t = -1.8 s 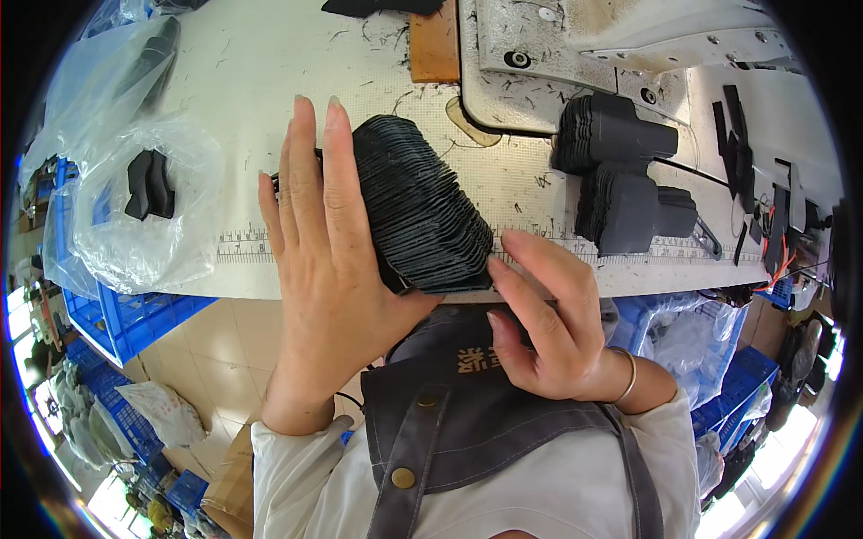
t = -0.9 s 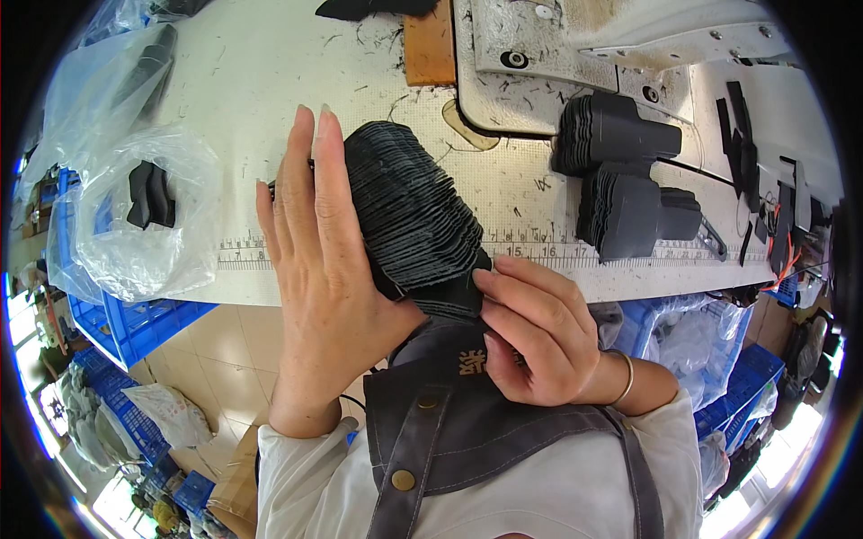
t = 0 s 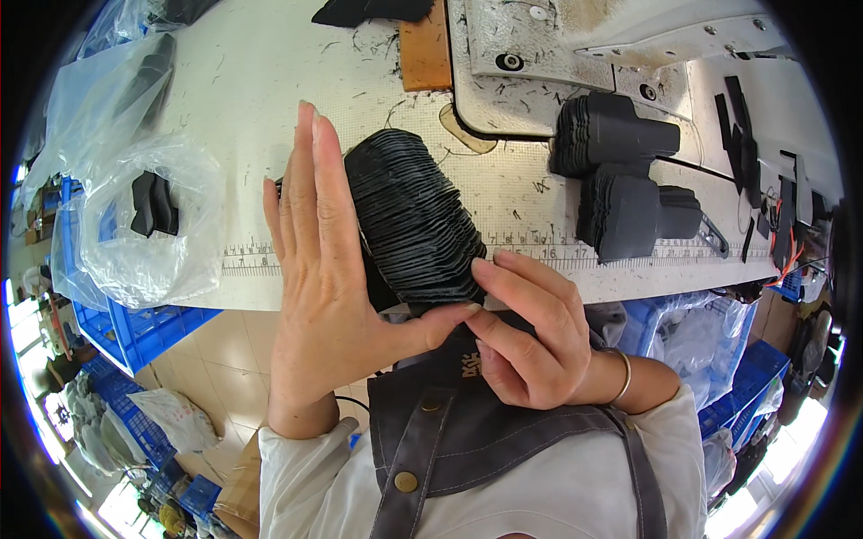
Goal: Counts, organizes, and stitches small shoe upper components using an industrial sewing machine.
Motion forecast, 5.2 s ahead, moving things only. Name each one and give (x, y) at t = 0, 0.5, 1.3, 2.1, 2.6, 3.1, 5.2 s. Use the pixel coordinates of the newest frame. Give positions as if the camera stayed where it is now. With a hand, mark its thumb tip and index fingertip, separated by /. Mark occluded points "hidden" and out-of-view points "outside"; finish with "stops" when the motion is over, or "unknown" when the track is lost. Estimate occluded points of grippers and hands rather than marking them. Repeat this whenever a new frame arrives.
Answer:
left hand: (465, 306)/(324, 120) (447, 303)/(323, 120) (474, 326)/(324, 124) (472, 316)/(324, 127) (475, 318)/(322, 125) (464, 299)/(326, 124) (418, 261)/(329, 125)
right hand: (488, 330)/(484, 305) (482, 326)/(483, 313) (485, 337)/(480, 293) (466, 337)/(475, 305) (468, 337)/(478, 301) (471, 338)/(464, 279) (453, 341)/(450, 274)

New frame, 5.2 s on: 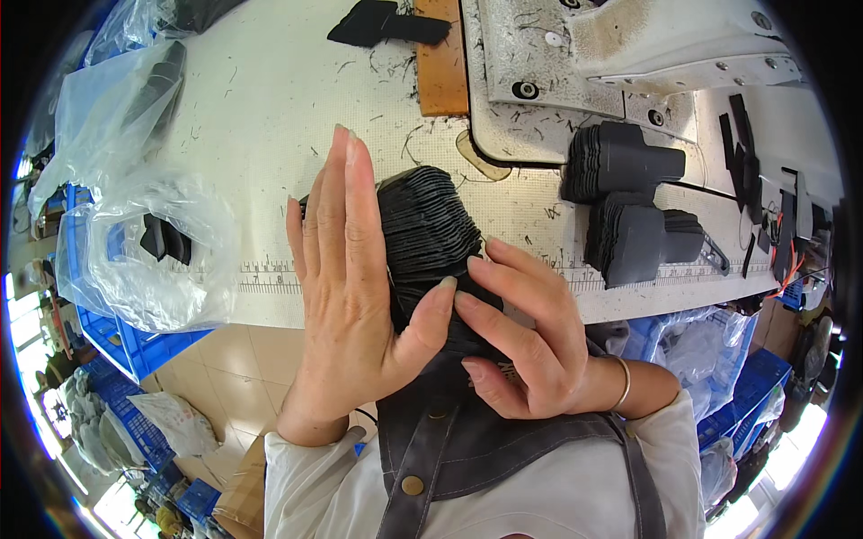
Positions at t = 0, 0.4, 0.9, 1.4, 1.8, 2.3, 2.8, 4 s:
left hand: (434, 283)/(350, 149) (435, 287)/(354, 148) (446, 284)/(356, 151) (453, 288)/(352, 152) (454, 289)/(353, 152) (455, 288)/(354, 152) (458, 292)/(352, 154) (481, 346)/(413, 237)
right hand: (466, 359)/(466, 297) (465, 356)/(464, 298) (469, 349)/(474, 272) (467, 347)/(470, 273) (465, 349)/(470, 277) (464, 348)/(468, 276) (462, 347)/(470, 278) (467, 333)/(467, 257)

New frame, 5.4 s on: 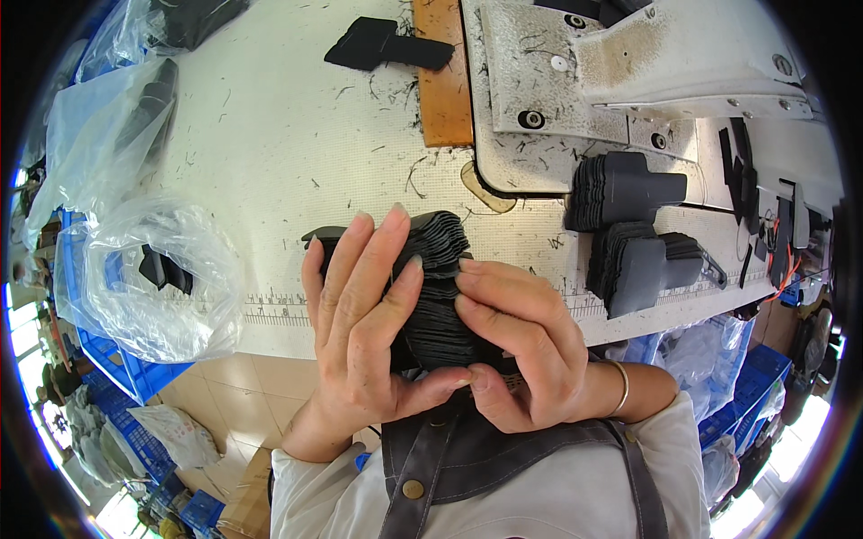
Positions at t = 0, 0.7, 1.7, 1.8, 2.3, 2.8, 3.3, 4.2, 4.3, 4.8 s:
left hand: (481, 371)/(408, 268) (477, 363)/(413, 273) (477, 367)/(410, 267) (476, 367)/(409, 266) (474, 361)/(408, 265) (473, 357)/(406, 271) (472, 350)/(419, 265) (477, 367)/(438, 283) (477, 369)/(432, 281) (476, 361)/(441, 279)

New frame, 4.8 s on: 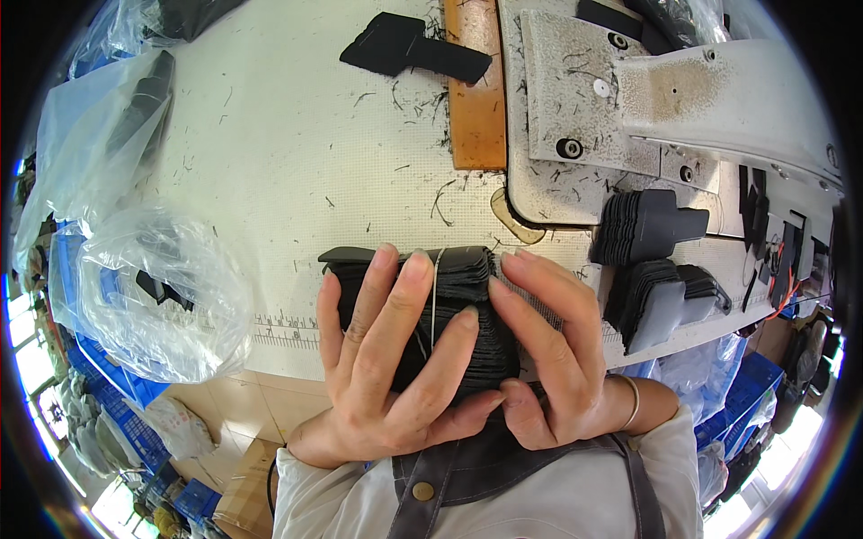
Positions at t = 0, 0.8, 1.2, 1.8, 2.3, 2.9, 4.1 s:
banded stack of black tabbed shoe pieces: (434, 319) (435, 321) (432, 320) (428, 324) (426, 323) (428, 323) (557, 365)
left hand: (497, 393)/(467, 312) (496, 398)/(462, 314) (487, 407)/(450, 325) (486, 416)/(449, 331) (491, 407)/(454, 329) (492, 411)/(455, 331) (466, 325)/(497, 142)
right hand: (505, 377)/(503, 286) (498, 381)/(497, 295) (496, 384)/(487, 305) (493, 390)/(486, 312) (494, 387)/(488, 307) (493, 390)/(479, 300) (550, 400)/(572, 389)

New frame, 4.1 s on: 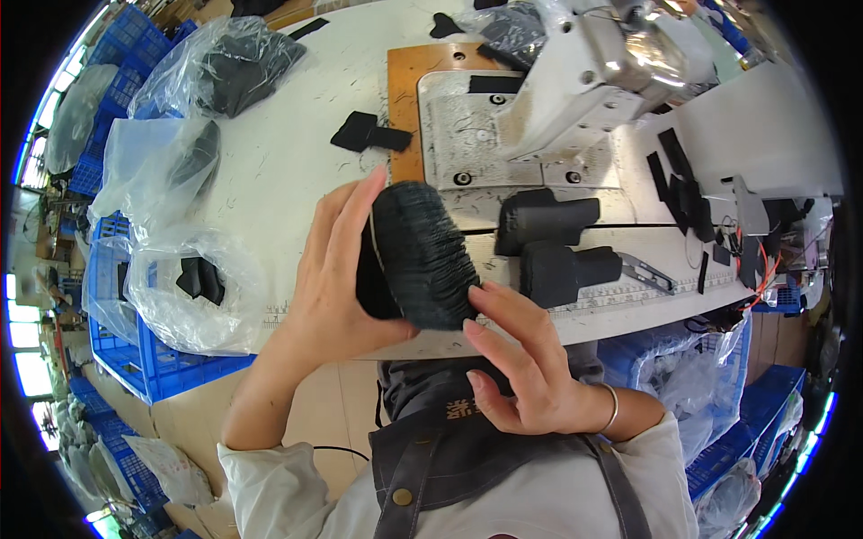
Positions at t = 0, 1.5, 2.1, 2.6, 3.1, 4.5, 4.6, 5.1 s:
banded stack of black tabbed shoe pieces: (411, 256) (363, 137) (447, 96) stops
banded stack of black curved shoe pieces: (193, 159) (193, 159) (193, 159) (193, 159) (204, 170) (315, 245) (311, 244) (340, 218)
translucent white plastic bag: (152, 172) (152, 172) (159, 166) (193, 171) (195, 170) (224, 142) stops
left hand: (412, 308)/(394, 173) (320, 268)/(262, 170) (149, 210)/(138, 197) (199, 225)/(192, 218) (201, 223)/(191, 235) (235, 202)/(207, 171) (223, 214)/(193, 182) (160, 169)/(152, 142)
right hand: (483, 367)/(470, 321) (401, 193)/(317, 67) (218, 122)/(175, 106) (253, 133)/(244, 119) (219, 181)/(198, 166) (357, 278)/(305, 287) (365, 285)/(308, 296) (388, 262)/(330, 260)

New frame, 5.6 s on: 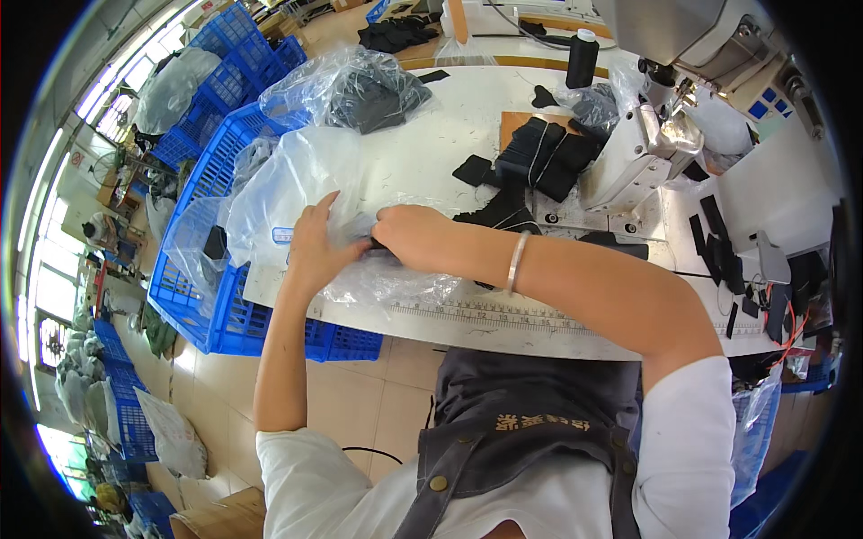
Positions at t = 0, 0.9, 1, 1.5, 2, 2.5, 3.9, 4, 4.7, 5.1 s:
banded stack of black curved shoe pieces: (499, 222) (499, 222) (499, 222) (499, 222) (499, 222) (499, 222) (500, 271) (500, 303) (495, 310) (501, 307)
translucent white plastic bag: (294, 189) (308, 128) (336, 118) (352, 134) (340, 141) (331, 169) (355, 181) stops
crumpled clear plastic bag: (384, 269) (384, 269) (384, 269) (384, 269) (265, 246) (785, 432) hidden hidden hidden hidden
small stack of black fabric pieces: (376, 244) (330, 65) (327, 97) hidden hidden hidden (394, 176) stops
left hand: (356, 250)/(332, 194) (286, 140)/(292, 124) (292, 152)/(292, 113) (311, 138)/(303, 113) (305, 162)/(301, 138) (332, 181)/(338, 162) (469, 308)/(509, 240) (484, 352)/(502, 262) (490, 342)/(472, 247) (491, 355)/(476, 262)
right hand: (397, 255)/(387, 239) (327, 110)/(328, 92) (328, 124)/(321, 97) (374, 198)/(351, 149) (326, 253)/(326, 232) (773, 454)/(773, 460) (560, 384)/(552, 359) (540, 373)/(539, 333) (482, 354)/(521, 250) (498, 350)/(526, 264)

